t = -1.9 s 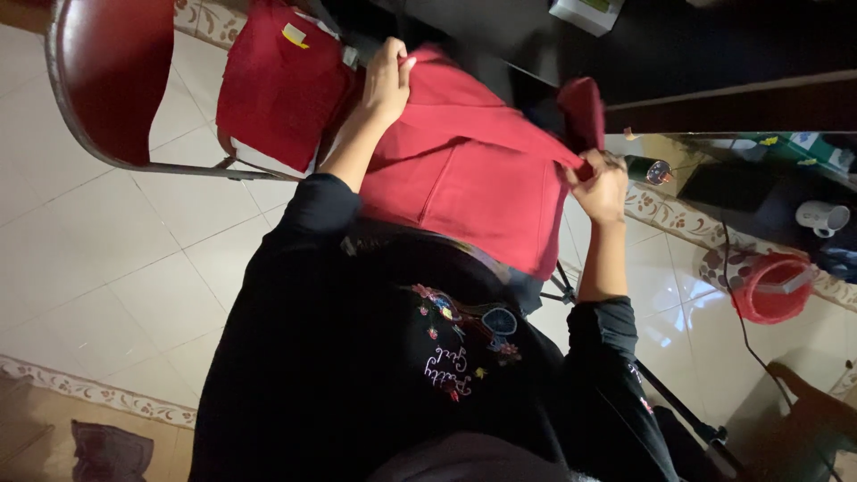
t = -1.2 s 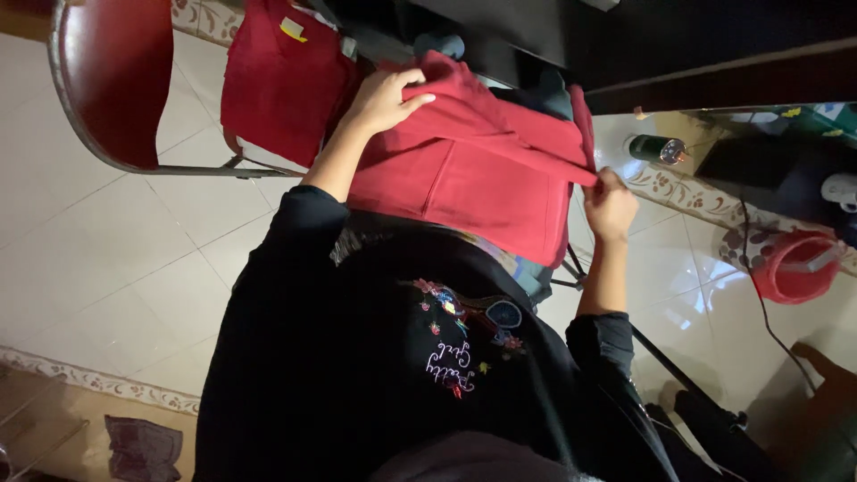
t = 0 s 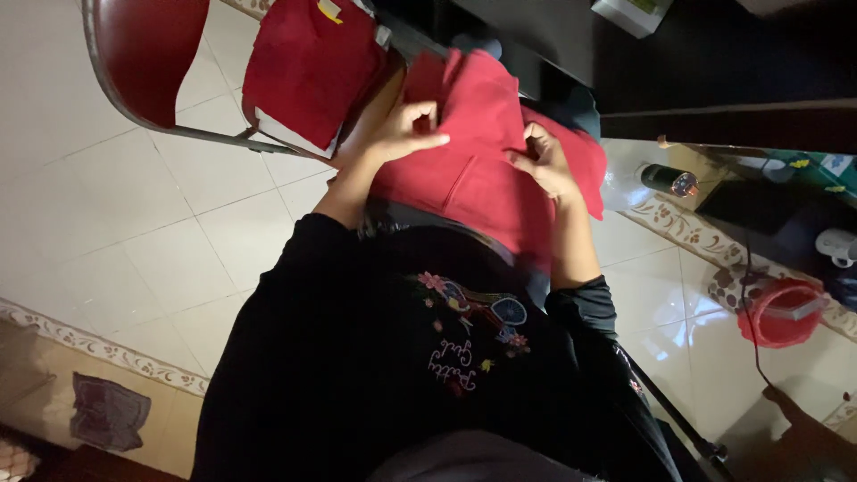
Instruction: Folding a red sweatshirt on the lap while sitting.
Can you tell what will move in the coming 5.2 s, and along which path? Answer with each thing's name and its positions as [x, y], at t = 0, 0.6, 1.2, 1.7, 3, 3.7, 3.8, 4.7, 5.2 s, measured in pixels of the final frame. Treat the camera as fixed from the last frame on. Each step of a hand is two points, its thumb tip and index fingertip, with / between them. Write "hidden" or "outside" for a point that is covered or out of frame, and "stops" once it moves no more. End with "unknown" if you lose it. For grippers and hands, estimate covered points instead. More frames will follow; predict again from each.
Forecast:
red sweatshirt: [482, 163] [486, 159] [483, 161] [487, 160] [487, 157] [492, 157] [493, 158] [516, 167] [501, 165]
left hand: [444, 133]/[431, 125] [419, 156]/[429, 156] [441, 46]/[421, 45] [436, 49]/[415, 47] [426, 65]/[418, 45] [538, 190]/[551, 173] [537, 188]/[550, 177] [547, 206]/[564, 204] [570, 203]/[579, 191]
right hand: [509, 155]/[518, 143] [481, 198]/[479, 178] [550, 114]/[548, 110] [545, 108]/[555, 110] [571, 108]/[576, 110] [562, 199]/[578, 195] [569, 204]/[582, 201] [633, 255]/[644, 253] [607, 219]/[616, 214]

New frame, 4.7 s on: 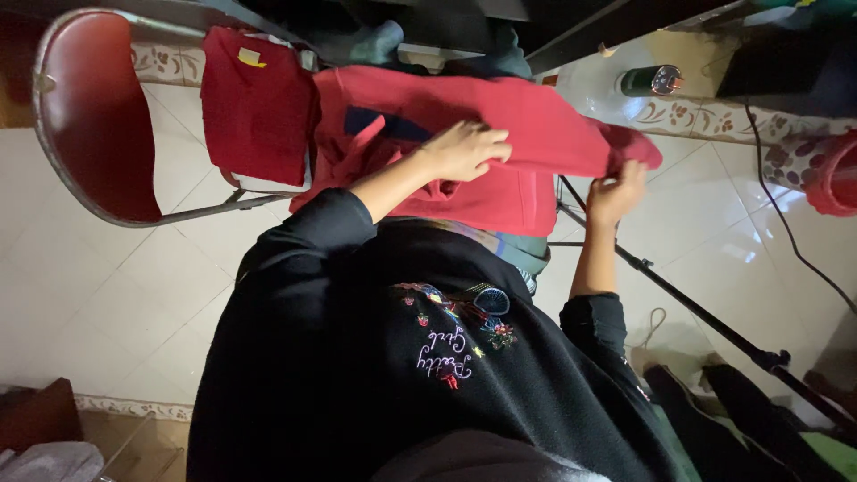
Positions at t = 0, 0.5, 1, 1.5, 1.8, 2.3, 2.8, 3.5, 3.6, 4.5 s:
red sweatshirt: [449, 134] [425, 140] [418, 142] [415, 170] [395, 175] [404, 181] [418, 168] [415, 171] [418, 175] [419, 178]
left hand: [486, 162]/[500, 154] [507, 150]/[512, 135] [501, 149]/[507, 101] [452, 128]/[441, 82] [429, 136]/[416, 93] [407, 130]/[382, 85] [375, 125]/[350, 89] [341, 109]/[315, 91] [339, 108]/[313, 92] [352, 111]/[333, 90]
right hand: [606, 174]/[615, 169] [566, 149]/[573, 140] [529, 117]/[525, 107] [504, 117]/[516, 92] [445, 125]/[458, 90] [487, 116]/[499, 96] [437, 127]/[445, 96] [487, 108]/[494, 95] [493, 108]/[502, 98] [440, 132]/[443, 102]

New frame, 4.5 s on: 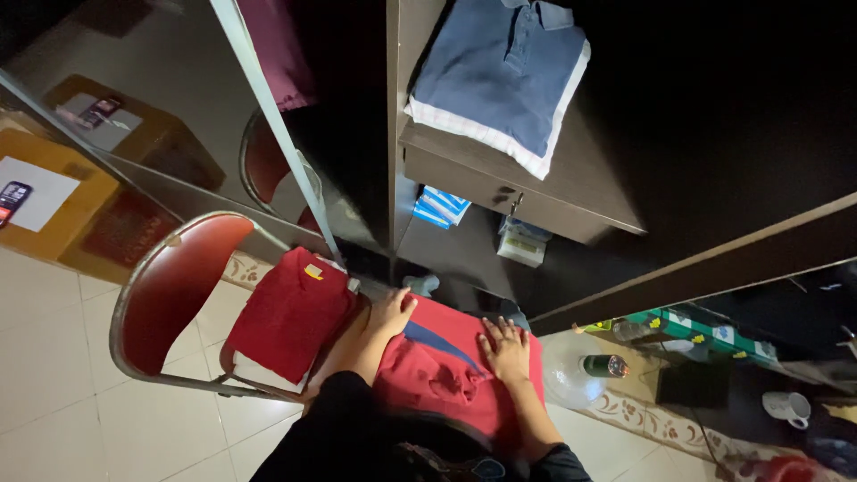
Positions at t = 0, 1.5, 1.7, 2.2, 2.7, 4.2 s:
left hand: [417, 300]/[407, 282] [442, 332]/[442, 301] [442, 331]/[441, 298] [511, 383]/[516, 356] [519, 401]/[519, 387] [520, 400]/[518, 391]
right hand: [478, 337]/[485, 316] [481, 342]/[489, 322] [517, 352]/[524, 335] [518, 358]/[523, 339] [526, 399]/[531, 388] [536, 421]/[542, 413]

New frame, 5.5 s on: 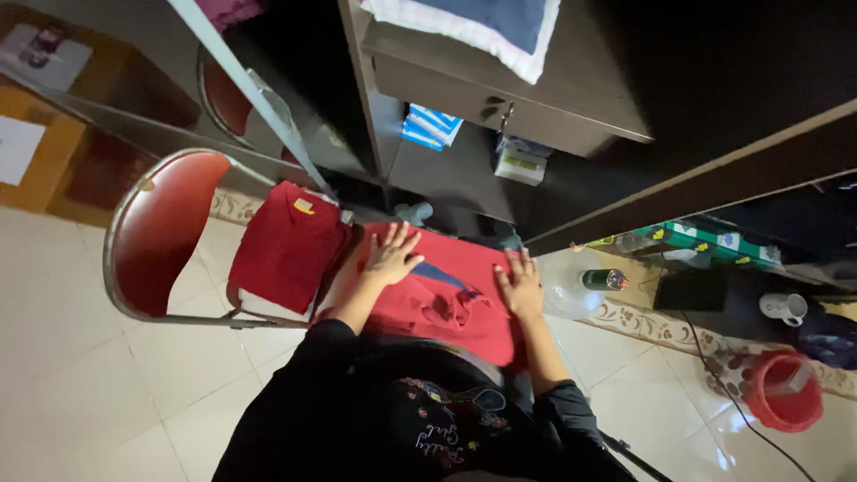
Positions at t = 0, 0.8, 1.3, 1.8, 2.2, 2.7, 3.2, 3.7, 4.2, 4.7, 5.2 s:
red sweatshirt: [445, 292] [451, 274] [439, 256] [442, 259] [442, 259] [438, 252] [449, 252] [455, 257] [447, 260] stops
left hand: [424, 259]/[419, 230] [422, 237]/[414, 210] [397, 245]/[379, 217] [391, 255]/[376, 246] [404, 256]/[399, 240] [389, 263]/[392, 247] [392, 237]/[402, 227] [416, 213]/[407, 207] [410, 200]/[405, 198] stops
right hand: [495, 269]/[509, 248] [469, 254]/[474, 230] [441, 249]/[446, 226] [436, 260]/[441, 239] [415, 265]/[422, 244] [422, 296]/[418, 286] [438, 285]/[438, 285] [516, 248]/[524, 253] [531, 252]/[533, 240] [536, 260]/[550, 252] [528, 268]/[544, 254]

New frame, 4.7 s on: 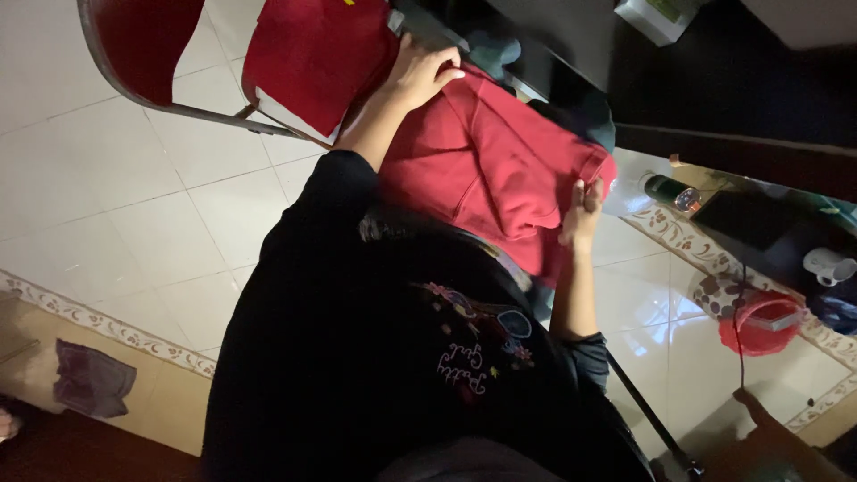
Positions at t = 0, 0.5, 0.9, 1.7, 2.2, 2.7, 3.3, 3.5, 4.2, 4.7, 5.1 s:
red sweatshirt: [489, 167] [484, 166] [481, 166] [487, 166] [494, 159] [492, 157] [480, 162] [482, 155] [485, 153] [487, 137] [491, 137]
left hand: [462, 71]/[454, 66] [463, 70]/[452, 64] [513, 150]/[518, 104] [514, 145]/[511, 97] [485, 104]/[483, 69] [465, 63]/[451, 59] [439, 58]/[432, 50] [446, 50]/[438, 43] [483, 164]/[496, 112] [482, 214]/[493, 198] [490, 216]/[491, 207]
right hand: [581, 181]/[597, 173] [569, 188]/[591, 174] [536, 212]/[580, 169] [562, 187]/[593, 162] [550, 157]/[574, 131] [548, 158]/[573, 131] [573, 147]/[582, 141] [586, 149]/[591, 145] [531, 168]/[551, 141] [493, 231]/[506, 203] [511, 236]/[513, 224]

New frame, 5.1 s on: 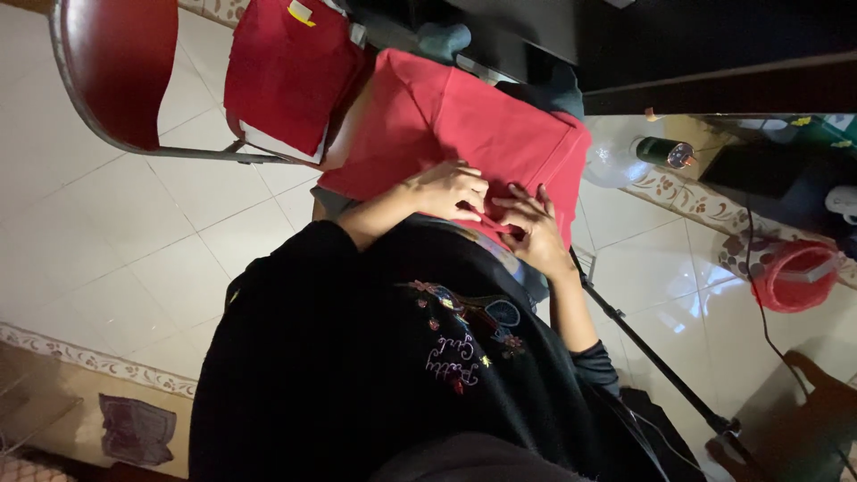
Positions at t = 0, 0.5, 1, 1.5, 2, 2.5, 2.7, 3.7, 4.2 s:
red sweatshirt: [466, 145] [457, 152] [438, 152] [433, 163] [417, 147] [412, 153] [420, 150] [450, 166] [451, 168]
left hand: [477, 221]/[477, 211] [466, 137]/[466, 97] [375, 133]/[355, 106] [362, 164]/[347, 162] [331, 141]/[316, 125] [315, 143]/[290, 123] [392, 123]/[379, 88] [511, 209]/[519, 195] [515, 203]/[517, 197]
right hand: [502, 237]/[502, 225] [511, 158]/[531, 125] [472, 124]/[480, 91] [436, 102]/[452, 91] [429, 81]/[434, 70] [385, 85]/[389, 54] [421, 101]/[431, 58] [553, 216]/[555, 199] [561, 213]/[570, 211]

